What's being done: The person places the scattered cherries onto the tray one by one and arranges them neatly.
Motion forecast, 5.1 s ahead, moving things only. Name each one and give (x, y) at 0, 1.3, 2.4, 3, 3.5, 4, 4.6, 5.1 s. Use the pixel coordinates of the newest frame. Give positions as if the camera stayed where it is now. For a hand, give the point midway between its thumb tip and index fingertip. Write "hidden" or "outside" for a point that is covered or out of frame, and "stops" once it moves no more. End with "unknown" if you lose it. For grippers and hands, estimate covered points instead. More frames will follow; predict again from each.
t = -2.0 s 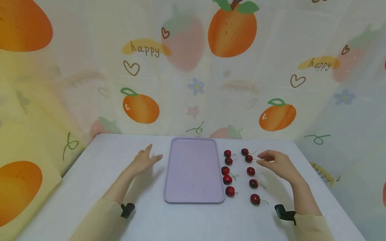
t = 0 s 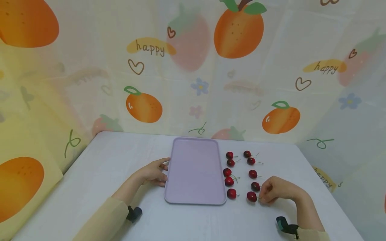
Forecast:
red cherry with stem: (252, 197) (203, 155) (184, 142) (181, 144) stops
right hand: (256, 198) (208, 159) (188, 144) (185, 144) (186, 144) (188, 142) (200, 130) (226, 134)

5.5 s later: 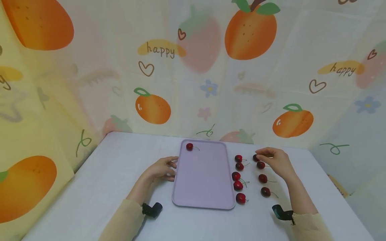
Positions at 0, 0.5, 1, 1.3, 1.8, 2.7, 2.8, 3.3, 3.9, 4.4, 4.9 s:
red cherry with stem: (265, 191) (265, 191) (265, 191) (265, 192) (266, 192) (265, 192) (265, 192) (262, 184) (247, 173) (230, 169) (221, 163)
right hand: (253, 153) (267, 176) (270, 189) (269, 192) (269, 194) (269, 194) (269, 193) (266, 187) (252, 176) (236, 171) (226, 165)

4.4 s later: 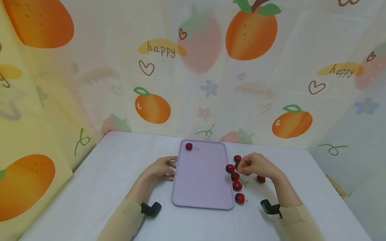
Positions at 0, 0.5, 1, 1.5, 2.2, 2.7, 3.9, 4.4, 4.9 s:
red cherry with stem: (230, 169) (221, 163) (209, 153) (199, 151) (193, 153) (190, 154) stops
right hand: (236, 171) (226, 165) (214, 155) (204, 154) (197, 155) (194, 156) (193, 156) (193, 157) (199, 151)

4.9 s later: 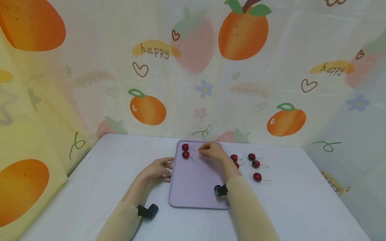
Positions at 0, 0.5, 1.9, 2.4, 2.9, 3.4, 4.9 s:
red cherry with stem: (257, 177) (257, 177) (257, 177) (257, 177) (257, 177) (257, 176) (254, 169)
right hand: (196, 151) (212, 144) (260, 160) (263, 175) (263, 178) (263, 179) (259, 170)

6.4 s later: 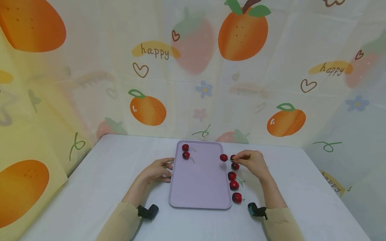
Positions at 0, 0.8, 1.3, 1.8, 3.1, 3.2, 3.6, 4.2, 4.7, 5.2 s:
red cherry with stem: (224, 157) (202, 155) (191, 157) (185, 161) (185, 166) stops
right hand: (231, 159) (209, 155) (197, 156) (191, 159) (191, 162) (192, 163) (192, 161) (194, 152) (211, 145) (234, 144)

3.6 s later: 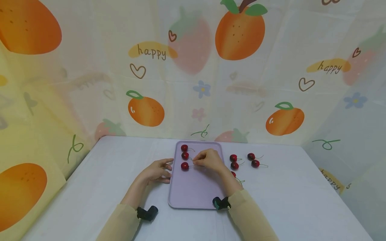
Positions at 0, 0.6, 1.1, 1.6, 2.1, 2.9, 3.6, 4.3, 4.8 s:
right hand: (191, 161) (193, 153) (210, 145) (232, 144) (248, 147) (261, 156) (261, 163) stops

